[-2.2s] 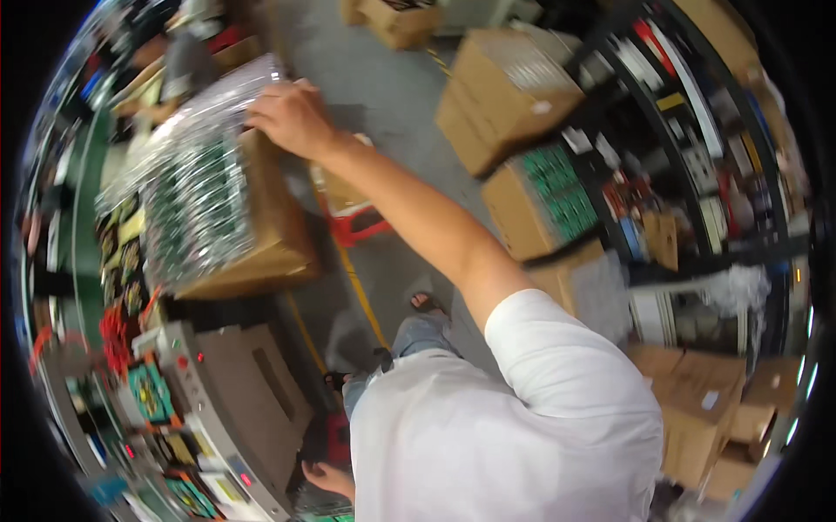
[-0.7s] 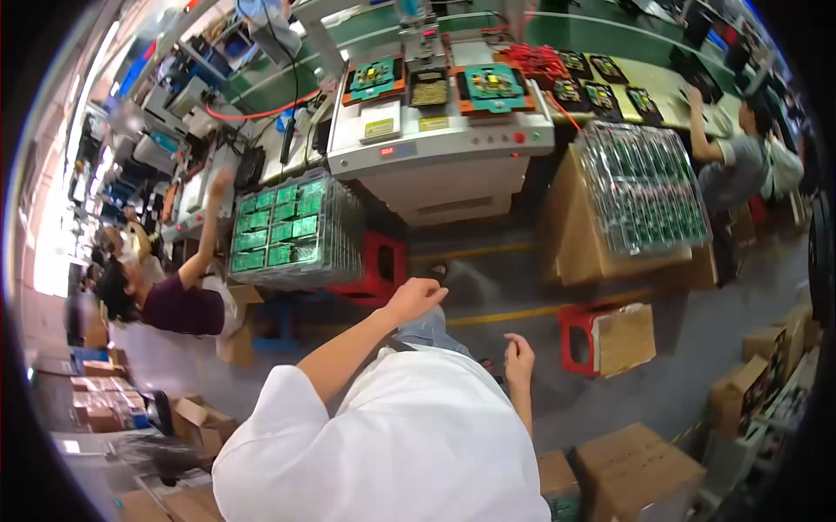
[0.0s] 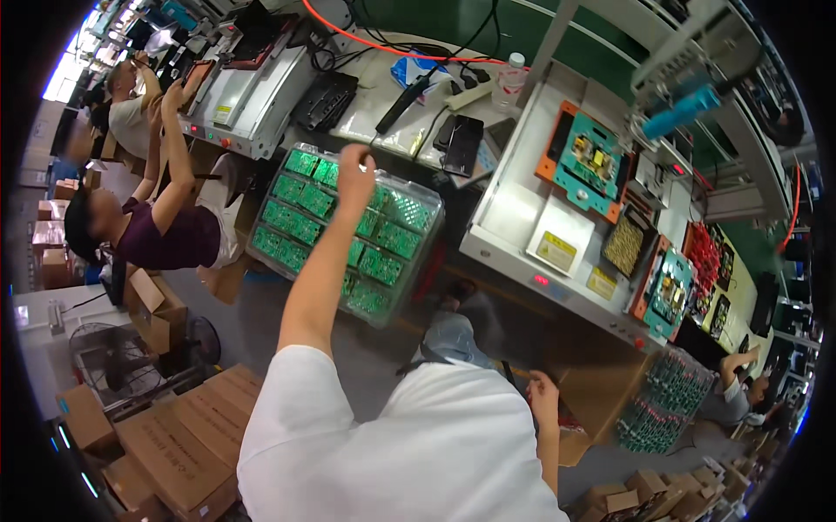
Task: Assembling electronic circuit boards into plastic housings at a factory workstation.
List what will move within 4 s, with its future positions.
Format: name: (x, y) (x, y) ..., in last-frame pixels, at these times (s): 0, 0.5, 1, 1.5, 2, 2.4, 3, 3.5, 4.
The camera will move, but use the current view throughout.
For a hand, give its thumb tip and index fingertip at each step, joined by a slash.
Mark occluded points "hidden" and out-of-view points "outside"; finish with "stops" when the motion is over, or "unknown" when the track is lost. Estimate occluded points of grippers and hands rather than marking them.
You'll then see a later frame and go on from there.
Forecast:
black plastic housing: (324, 100) (298, 99) (280, 87) (343, 139) (524, 258) (647, 289) (626, 246) (684, 267) (684, 267)
black housing with circuit boards: (667, 290) (667, 290) (667, 290) (667, 290) (667, 290) (677, 245) (692, 318) (619, 279) (612, 271)
green hinged fixture lid: (669, 291) (669, 291) (669, 291) (662, 262) (686, 191) stops
left hand: (370, 159)/(366, 149) (287, 115)/(279, 104) (264, 96)/(252, 94) (304, 161)/(285, 152) (431, 289)/(415, 273) (549, 306)/(568, 298) (591, 270)/(601, 256) (579, 295)/(576, 270) (574, 288)/(568, 265)
right hand: (534, 382)/(532, 373) (500, 411)/(500, 404) (620, 328)/(631, 325) (599, 308)/(613, 289) (637, 199)/(640, 186) (660, 217)/(660, 212) (696, 312)/(699, 303) (646, 261)/(649, 255) (665, 203)/(666, 199)

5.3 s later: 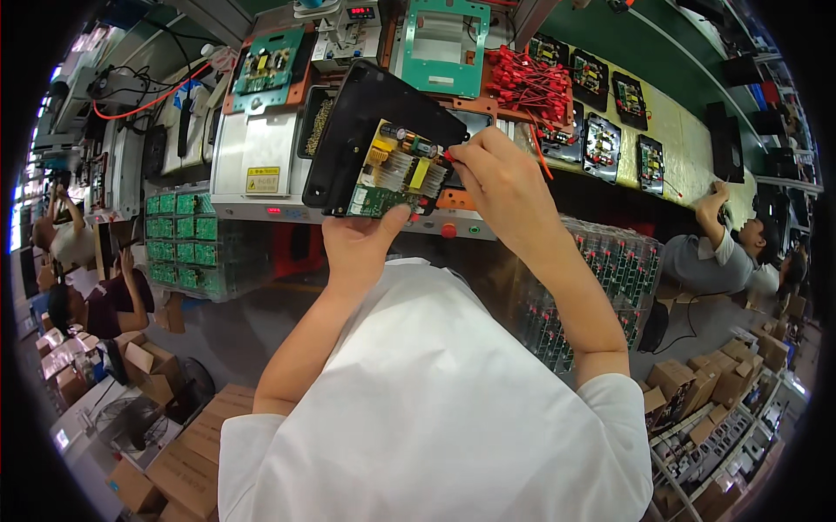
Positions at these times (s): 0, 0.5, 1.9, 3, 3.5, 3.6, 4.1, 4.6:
black housing with circuit boards: (384, 146) (412, 168) hidden (685, 150) stops
green hinged fixture lid: (444, 46) (444, 46) (444, 46) (444, 46) (444, 46) (444, 46) (444, 46) (440, 134)
small green circuit board: hidden hidden hidden (557, 233) (425, 165) (436, 170) (437, 171) (373, 151)
red and black wire lead: (444, 155) (436, 177) hidden hidden hidden hidden hidden hidden
left hand: (404, 209)/(387, 176) (395, 209)/(386, 186) (432, 243)/(445, 230) (447, 242)/(463, 211) (400, 179)/(409, 161) (419, 197)/(426, 178) (420, 194)/(428, 169) (380, 141)/(409, 183)
right hand: (462, 166)/(461, 155) (457, 198)/(447, 183) (603, 285)/(606, 281) (584, 242)/(581, 232) (447, 181)/(449, 161) (458, 199)/(460, 180) (497, 92)/(503, 79) (511, 117)/(478, 114)

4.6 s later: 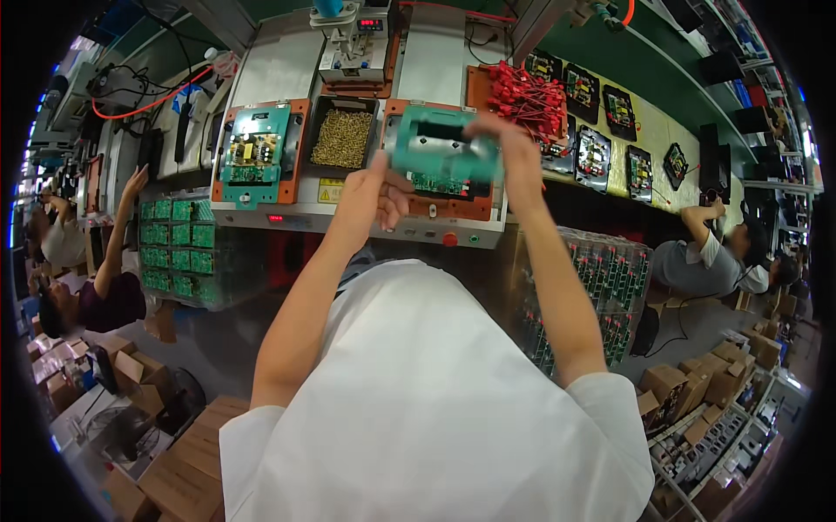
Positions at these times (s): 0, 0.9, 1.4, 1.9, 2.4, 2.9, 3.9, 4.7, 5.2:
black housing with circuit boards: (257, 151) (257, 151) (257, 151) (257, 151) (257, 151) (257, 151) (257, 151) (257, 151) (301, 146)
green hinged fixture lid: (444, 147) (419, 146) (428, 73) stops
green hinged fixture lid: (256, 154) (256, 154) (256, 154) (256, 154) (256, 154) (256, 154) (256, 154) (263, 134) (260, 69)
yellow power circuit board: hidden hidden (215, 197) (181, 198) (316, 175) (396, 143) (428, 65) stops
left hand: (379, 152)/(406, 193) (356, 191)/(351, 194) (239, 199)/(219, 192) (175, 199)/(182, 188) (349, 168)/(363, 159) (387, 159)/(384, 139) (265, 196)/(260, 182) (287, 146)/(276, 141) (268, 85)/(265, 65)
right hand: (506, 131)/(474, 127) (487, 182)/(488, 173) (384, 248)/(381, 240) (350, 260)/(349, 251) (400, 205)/(408, 167) (424, 158)/(425, 135) (424, 225)/(433, 240) (423, 224)/(421, 232) (340, 103)/(345, 97)

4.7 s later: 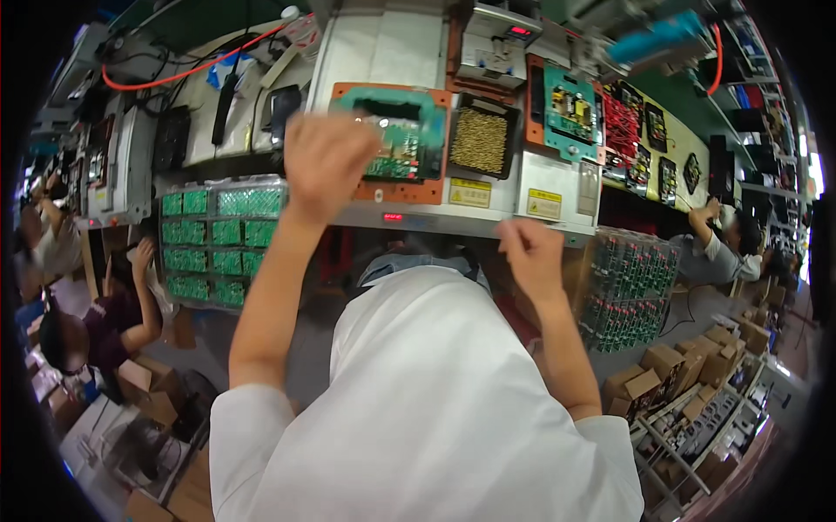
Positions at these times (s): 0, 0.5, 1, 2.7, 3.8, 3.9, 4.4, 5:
black housing with circuit boards: (389, 144) (387, 141) (374, 145) (549, 191) (534, 199) (542, 198) (565, 190) (691, 140)
green hinged fixture lid: (388, 128) (397, 53) stops
red and black wire lead: hidden hidden hidden (547, 188) (522, 204) (572, 209) (592, 217) hidden
left hand: (376, 141)/(373, 134) (336, 70)/(334, 47) (349, 241)/(348, 217) (471, 204)/(455, 167) (485, 224)/(464, 186) (475, 219)/(457, 181) (536, 208)/(519, 191) (477, 260)/(476, 234)
right hand: (506, 225)/(501, 232) (404, 97)/(407, 91) (413, 112)/(419, 110) (549, 197)/(547, 181) (532, 216)/(528, 205) (522, 213)/(518, 206) (566, 230)/(555, 208) (636, 164)/(631, 164)

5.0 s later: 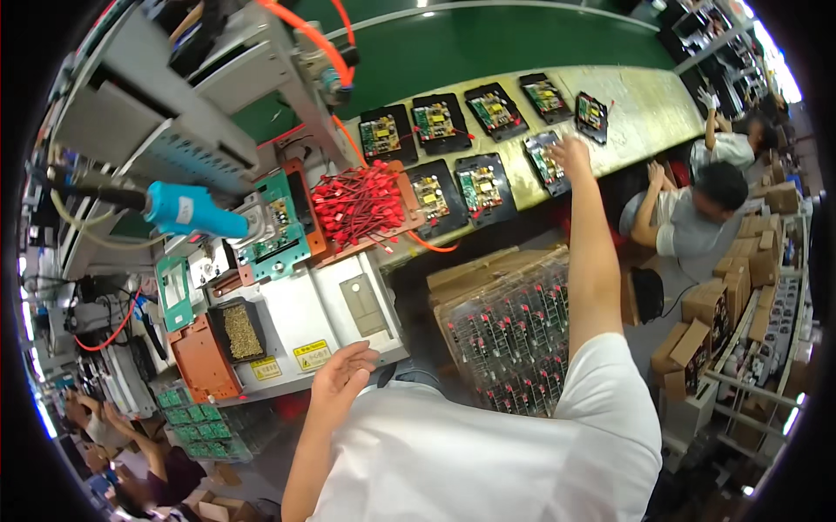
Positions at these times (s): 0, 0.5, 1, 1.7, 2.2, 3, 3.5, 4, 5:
black plastic housing: hidden (127, 371) (161, 349) (279, 372) (222, 328) (214, 384) stops
green hinged fixture lid: (174, 291) (174, 291) (174, 291) (174, 291) (174, 291) (174, 291) (174, 291) (219, 261) (253, 333)
small green circuit board: hidden hidden hidden hidden (541, 309) (238, 420) (224, 401) (216, 409) (216, 409)
yellow power circuit board: hidden hidden hidden hidden hidden (188, 415) (188, 415) (188, 415) (209, 371)
left hand: (365, 371)/(365, 343) (174, 349)/(173, 341) (173, 357)/(167, 352) (286, 394)/(281, 380) (226, 354)/(221, 334) (270, 354)/(276, 343) (275, 348)/(271, 337) (225, 346)/(267, 349) (230, 359)/(222, 364)
right hand: (562, 133)/(560, 135) (584, 162)/(579, 151) (626, 234)/(624, 224) (654, 308)/(651, 300) (534, 283)/(537, 276) (307, 343)/(300, 332) (305, 333)/(287, 323) (276, 203)/(274, 197) (334, 339)/(332, 326)

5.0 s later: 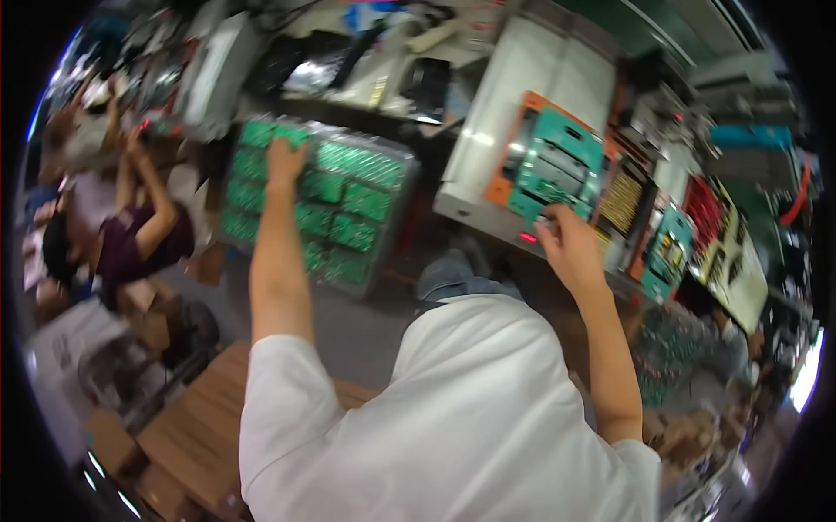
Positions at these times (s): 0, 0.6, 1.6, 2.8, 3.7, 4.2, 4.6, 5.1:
black plastic housing: (669, 254) (669, 254) (669, 254) (669, 254) (669, 254) (612, 223) (623, 240) (523, 240)
green hinged fixture lid: (669, 256) (669, 256) (669, 256) (669, 256) (680, 191) (676, 171) stops
green hinged fixture lid: (559, 166) (548, 112) stops
small green circuit board: (654, 267) (654, 267) (654, 267) (654, 267) (654, 267) (600, 241) (597, 261) (491, 271)
yellow power circuit board: (673, 251) (673, 251) (673, 251) (673, 251) (673, 251) (615, 222) (625, 250) (518, 247)
yellow power circuit board: (290, 137) (493, 166) (543, 169) (553, 105) stops
left hand: (305, 146)/(286, 144) (418, 162)/(437, 154) (486, 171)/(491, 154) (372, 206)/(366, 159) (493, 226)/(505, 213) (506, 248)/(515, 243) (520, 262)/(511, 229) (513, 255)/(493, 215)
right hand: (540, 224)/(550, 215) (512, 226)/(529, 189) (515, 184)/(526, 161) (570, 272)/(573, 268) (659, 176)/(666, 161) (589, 184)/(588, 170) (604, 211)/(611, 202) (632, 192)/(635, 186)

